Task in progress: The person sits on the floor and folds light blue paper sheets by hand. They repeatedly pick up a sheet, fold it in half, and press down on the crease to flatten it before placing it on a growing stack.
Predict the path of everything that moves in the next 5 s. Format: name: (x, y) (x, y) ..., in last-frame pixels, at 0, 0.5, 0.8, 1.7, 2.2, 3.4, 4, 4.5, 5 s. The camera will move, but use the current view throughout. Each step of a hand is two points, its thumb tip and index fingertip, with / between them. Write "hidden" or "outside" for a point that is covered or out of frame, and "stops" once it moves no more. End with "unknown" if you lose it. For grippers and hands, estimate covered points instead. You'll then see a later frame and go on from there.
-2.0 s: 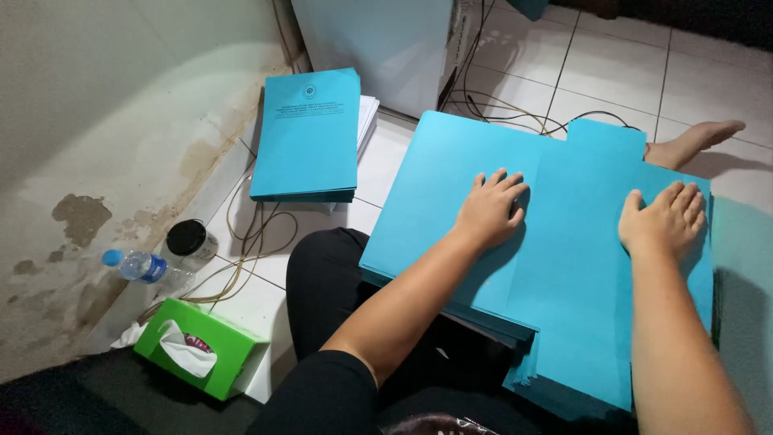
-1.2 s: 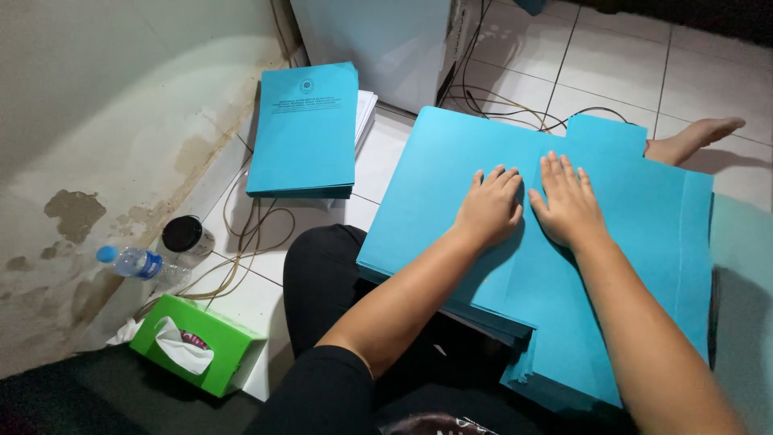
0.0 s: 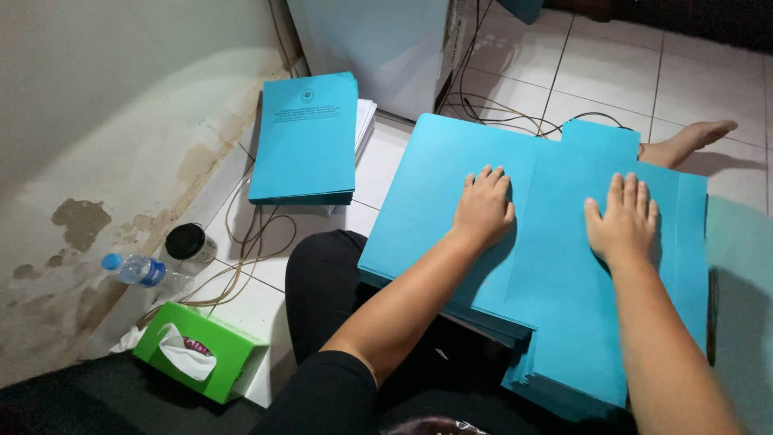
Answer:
left hand: (506, 204)/(506, 180) (506, 204)/(507, 181) (506, 204)/(507, 181) (505, 203)/(506, 180) (502, 202)/(506, 180) (507, 203)/(509, 179) (527, 220)/(536, 193) (542, 169)/(545, 144) (475, 281)/(493, 258)
right hand: (588, 200)/(616, 176) (624, 207)/(667, 192) (624, 206)/(667, 191) (512, 174)/(522, 149) (516, 174)/(533, 149) (529, 202)/(537, 175) (555, 199)/(560, 174) (555, 202)/(560, 177) (506, 206)/(518, 176)

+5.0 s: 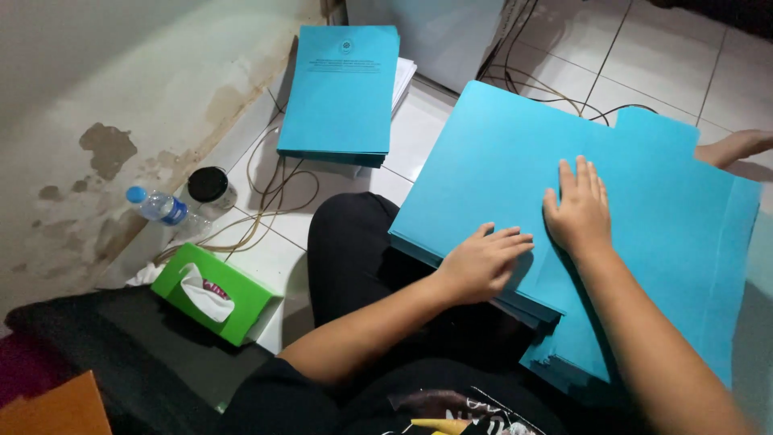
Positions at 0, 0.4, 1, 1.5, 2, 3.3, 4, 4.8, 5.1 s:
light blue printed paper folder: (342, 89) (342, 89) (345, 88) (344, 88) (343, 88) (376, 85) (638, 239) (645, 245) (642, 244)
left hand: (510, 266)/(531, 246) (388, 144)/(387, 131) (385, 151)/(370, 141) (380, 158)/(385, 132) (377, 154)/(391, 135) (390, 104)/(394, 91) (556, 218)/(565, 188) (555, 247)/(572, 195) (552, 246)/(568, 196)
right hand: (548, 194)/(564, 165) (452, 213)/(452, 176) (448, 206)/(448, 174) (447, 205)/(447, 173) (446, 204)/(446, 172) (466, 185)/(457, 170) (686, 305)/(709, 282) (695, 314)/(717, 282) (699, 311)/(721, 283)

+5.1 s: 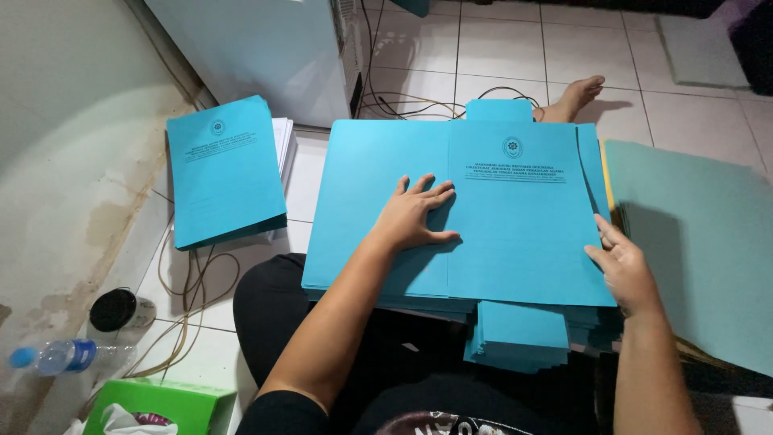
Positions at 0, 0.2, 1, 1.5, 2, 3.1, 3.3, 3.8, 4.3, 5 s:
light blue printed paper folder: (522, 209) (522, 209) (511, 191) (454, 210) (469, 208) stops
left hand: (456, 238)/(453, 188) (456, 239)/(453, 189) (441, 215)/(455, 191) (292, 134)/(313, 119) (464, 190)/(465, 165) stops
right hand: (589, 247)/(598, 215) (584, 246)/(603, 214) (510, 218)/(508, 214) (451, 268)/(448, 233) (456, 265)/(450, 236) (627, 271)/(609, 240) (615, 251)/(623, 205) (543, 165)/(563, 139) (537, 187)/(555, 157) (456, 321)/(447, 253)

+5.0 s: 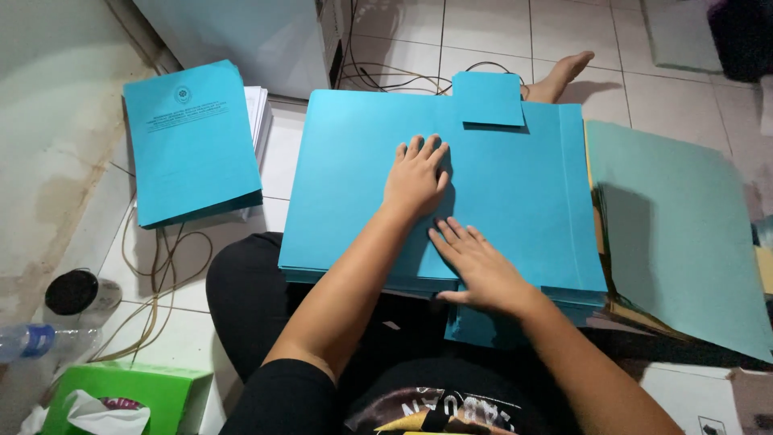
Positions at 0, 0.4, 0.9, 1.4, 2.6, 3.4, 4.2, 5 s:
left hand: (444, 171)/(446, 145) (443, 173)/(445, 146) (440, 174)/(444, 147) (438, 175)/(440, 150) (528, 161)/(537, 131) (443, 256)/(446, 220) (435, 255)/(433, 214) (451, 119)/(431, 94)
right hand: (438, 302)/(430, 233) (491, 253)/(507, 210) (472, 210)/(482, 174) (478, 120)/(496, 98) (528, 196)/(549, 163) (511, 197)/(536, 168) (463, 112)/(500, 91) (526, 204)/(559, 176)

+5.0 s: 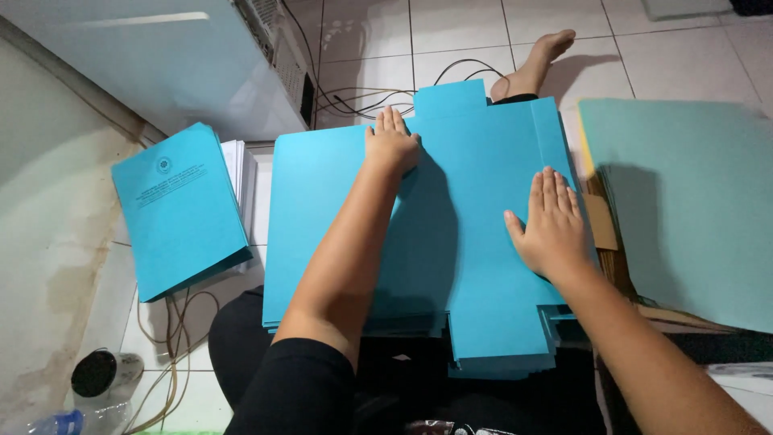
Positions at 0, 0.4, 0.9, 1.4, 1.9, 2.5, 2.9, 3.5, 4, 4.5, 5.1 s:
light blue printed paper folder: (425, 217) (413, 212) (302, 228) stops
light blue printed paper folder: (180, 209) (180, 209) (180, 209) (173, 206) (211, 168) (480, 217) (470, 213) (467, 213) (464, 216) (463, 217) (448, 203)
left hand: (418, 136)/(395, 113) (437, 255)/(426, 215) (293, 223)/(293, 201) (245, 233)/(226, 234) (315, 231)/(317, 224) (408, 236)/(407, 204) (415, 243)/(401, 199) (415, 248)/(404, 201) (417, 247)/(404, 200) (417, 246)/(403, 199) (404, 230)/(403, 200)
right hand: (507, 215)/(539, 178) (507, 211)/(539, 174) (349, 253)/(367, 204) (330, 261)/(351, 211) (384, 198)/(340, 206) (552, 249)/(574, 212) (542, 241)/(563, 205) (540, 240)/(566, 204) (531, 239)/(546, 212) (544, 238)/(558, 208) (550, 220)/(493, 219)

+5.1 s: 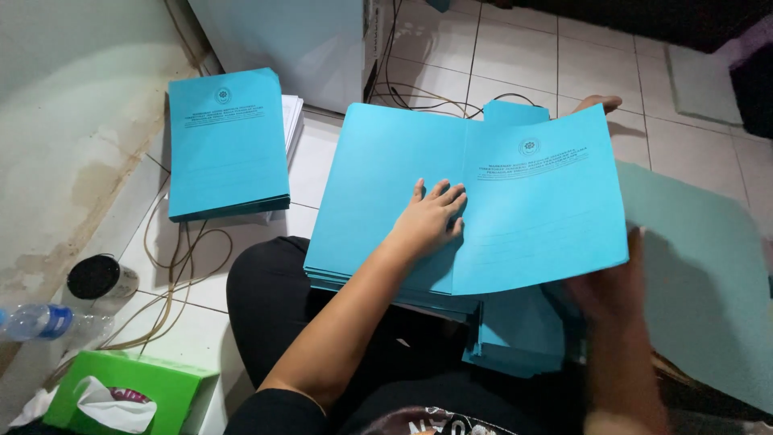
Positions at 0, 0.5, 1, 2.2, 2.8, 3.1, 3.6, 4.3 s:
light blue printed paper folder: (537, 199) (466, 199) (467, 213) (471, 216) (464, 213) (464, 211) (472, 217) (459, 214)
left hand: (460, 221)/(464, 195) (421, 210)/(427, 178) (458, 181)/(457, 155) (474, 192)/(478, 167) (482, 192)/(486, 167) stops
right hand: (636, 232)/(586, 220) (464, 264)/(455, 225) (455, 269)/(446, 251) (627, 299)/(621, 276) (559, 162)/(582, 144) (546, 213)/(571, 175) (503, 351)/(525, 271) (495, 167)/(514, 134)

